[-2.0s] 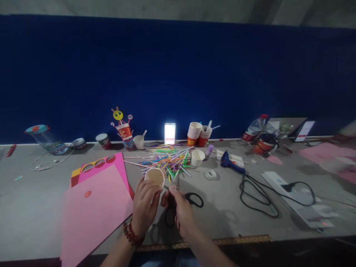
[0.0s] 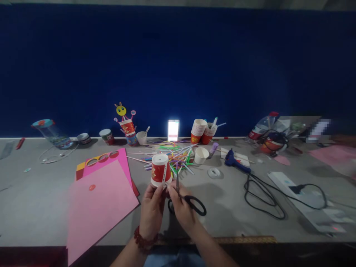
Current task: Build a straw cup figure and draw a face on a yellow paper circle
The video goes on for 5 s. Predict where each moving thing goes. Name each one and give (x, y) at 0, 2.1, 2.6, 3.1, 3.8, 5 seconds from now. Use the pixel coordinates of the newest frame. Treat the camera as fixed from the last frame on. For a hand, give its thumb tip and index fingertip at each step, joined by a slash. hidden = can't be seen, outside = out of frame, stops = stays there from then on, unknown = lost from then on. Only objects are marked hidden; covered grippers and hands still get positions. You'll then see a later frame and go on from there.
red paper cup: (160, 171) hidden hidden hidden (145, 185) (162, 192)
black-handled scissors: (182, 198) (180, 202) (178, 200) (178, 202) (188, 203) (194, 197)
right hand: (179, 188)/(173, 196) (175, 193)/(173, 208) (176, 189)/(172, 207) (174, 195)/(174, 208) (183, 196)/(179, 209) (192, 184)/(182, 184)

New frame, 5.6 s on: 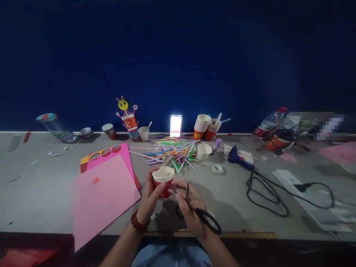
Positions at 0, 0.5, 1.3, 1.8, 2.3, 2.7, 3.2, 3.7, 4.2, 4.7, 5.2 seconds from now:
red paper cup: (164, 182) (162, 181) (164, 186) (163, 187) (162, 185) (163, 186) (165, 185) (164, 175) (168, 171) stops
black-handled scissors: (191, 208) (190, 205) (190, 204) (189, 203) (189, 206) (190, 205) (191, 204) (191, 204) (188, 210) (184, 211) (182, 210)
left hand: (172, 183)/(167, 170) (173, 185)/(168, 172) (172, 183)/(175, 184) (172, 183)/(175, 186) (174, 185)/(178, 185) (172, 182)/(173, 181) (173, 181)/(174, 183) (173, 184)/(175, 185) (167, 187)/(170, 187) (170, 188)/(170, 184) (168, 185)/(166, 183)
right hand: (186, 195)/(176, 190) (185, 194)/(175, 194) (185, 194)/(176, 196) (185, 194)/(175, 199) (183, 193)/(171, 190) (186, 191)/(174, 187) (187, 192)/(178, 199) (188, 190)/(178, 195) (183, 194)/(173, 195) (180, 195)/(172, 195) (178, 195)/(172, 198)

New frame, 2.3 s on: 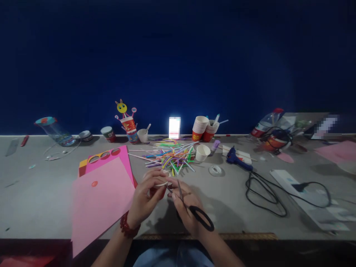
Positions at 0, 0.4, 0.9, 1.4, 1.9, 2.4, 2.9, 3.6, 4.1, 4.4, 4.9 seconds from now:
red paper cup: (161, 187) (162, 188) (164, 187) (163, 177) (166, 173) (167, 172) (165, 172) (162, 171) (159, 173) (154, 181) (156, 186)
black-handled scissors: (187, 208) (189, 206) (190, 206) (190, 206) (186, 212) (183, 213) (181, 212) (183, 204) (188, 203) (184, 209) (186, 201)
left hand: (173, 187)/(177, 187) (171, 184)/(172, 183) (171, 183)/(173, 185) (172, 187)/(174, 187) (166, 189)/(169, 189) (169, 190)/(168, 186) (167, 187)/(165, 185) (169, 188)/(168, 183) (163, 190)/(165, 180) (164, 193)/(157, 165) (168, 192)/(158, 178)
right hand: (182, 195)/(170, 192) (184, 193)/(172, 189) (186, 194)/(177, 201) (186, 192)/(177, 197) (182, 196)/(171, 197) (179, 198)/(170, 198) (177, 197)/(171, 200) (180, 190)/(172, 197) (183, 190)/(175, 198) (176, 195)/(176, 203) (183, 189)/(179, 203)

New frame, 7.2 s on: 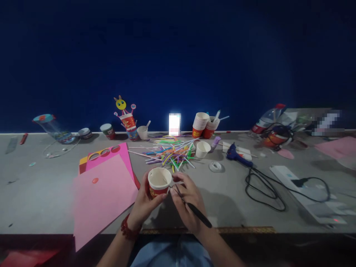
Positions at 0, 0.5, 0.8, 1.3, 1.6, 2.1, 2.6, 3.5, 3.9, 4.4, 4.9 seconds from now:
red paper cup: (160, 182) (156, 182) (156, 185) (158, 184) (158, 186) (159, 182) (158, 182) (162, 192) (161, 190) (162, 190) (164, 184)
black-handled scissors: (189, 205) (187, 196) (184, 196) (189, 193) (187, 199) (185, 193) (188, 197) (190, 203) (190, 202) (189, 198) (208, 195)
left hand: (174, 194)/(162, 168) (172, 191)/(165, 175) (171, 194)/(156, 175) (170, 188)/(164, 175) (170, 186)/(168, 177) (174, 188)/(161, 171) (171, 187)/(165, 173) (172, 185)/(176, 181) (172, 184)/(175, 179) (172, 184)/(173, 177) (175, 197)/(168, 174)
right hand: (183, 190)/(179, 198) (183, 184)/(179, 204) (184, 184)/(184, 201) (182, 182)/(177, 197) (180, 186)/(180, 200) (183, 181)/(182, 199) (182, 186)/(179, 201) (181, 188)/(183, 196) (183, 188)/(186, 201) (184, 185)/(182, 200) (210, 182)/(210, 188)

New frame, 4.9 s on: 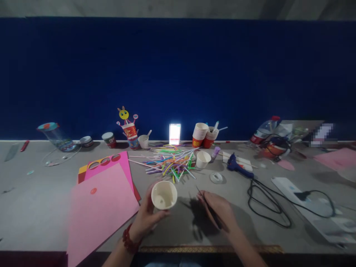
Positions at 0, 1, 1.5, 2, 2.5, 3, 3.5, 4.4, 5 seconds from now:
red paper cup: (164, 197) (157, 192) (139, 181) (137, 180) (130, 180) (133, 178) stops
black-handled scissors: (209, 208) (213, 195) (211, 192) (215, 194) stops
pale pink straw: hidden hidden hidden hidden hidden hidden (143, 160) (180, 193) (164, 166)
left hand: (175, 211)/(168, 185) (167, 202)/(167, 186) (152, 185)/(147, 173) (148, 187)/(144, 168) (140, 189)/(141, 172) (134, 183)/(130, 166) (150, 160)/(152, 156) (181, 201)/(181, 207) (173, 172)/(174, 170)
right hand: (211, 194)/(211, 201) (229, 192)/(223, 190) (215, 189)/(214, 190) (193, 200)/(189, 199) (191, 204)/(186, 203) (194, 201)/(189, 200) (198, 197)/(194, 197) (185, 192)/(183, 199) (179, 165)/(176, 165)

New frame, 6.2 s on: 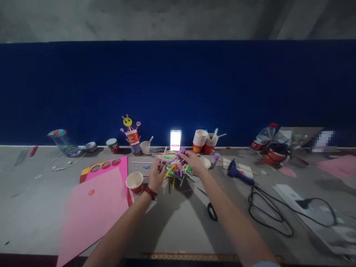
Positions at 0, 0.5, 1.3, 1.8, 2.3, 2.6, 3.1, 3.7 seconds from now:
pale pink straw: (161, 163) (164, 171) (171, 188) (170, 211) (168, 199) (173, 199) (176, 204) (177, 206)
purple straw bunch: (182, 159) (197, 158) (179, 199) (182, 199) (179, 197) (176, 197) (175, 203) (175, 204)
left hand: (177, 164)/(176, 163) (182, 166)/(186, 172) (192, 189)/(191, 195) (185, 191)/(186, 201) (185, 182)/(185, 187) (186, 186)/(189, 188) (188, 190)/(190, 197) (189, 188)/(189, 204)
right hand: (186, 153)/(184, 156) (200, 159)/(197, 157) (186, 183)/(187, 184) (190, 181)/(190, 183) (186, 184)/(187, 183) (186, 184)/(188, 184) (186, 184)/(189, 186) (185, 184)/(189, 190)

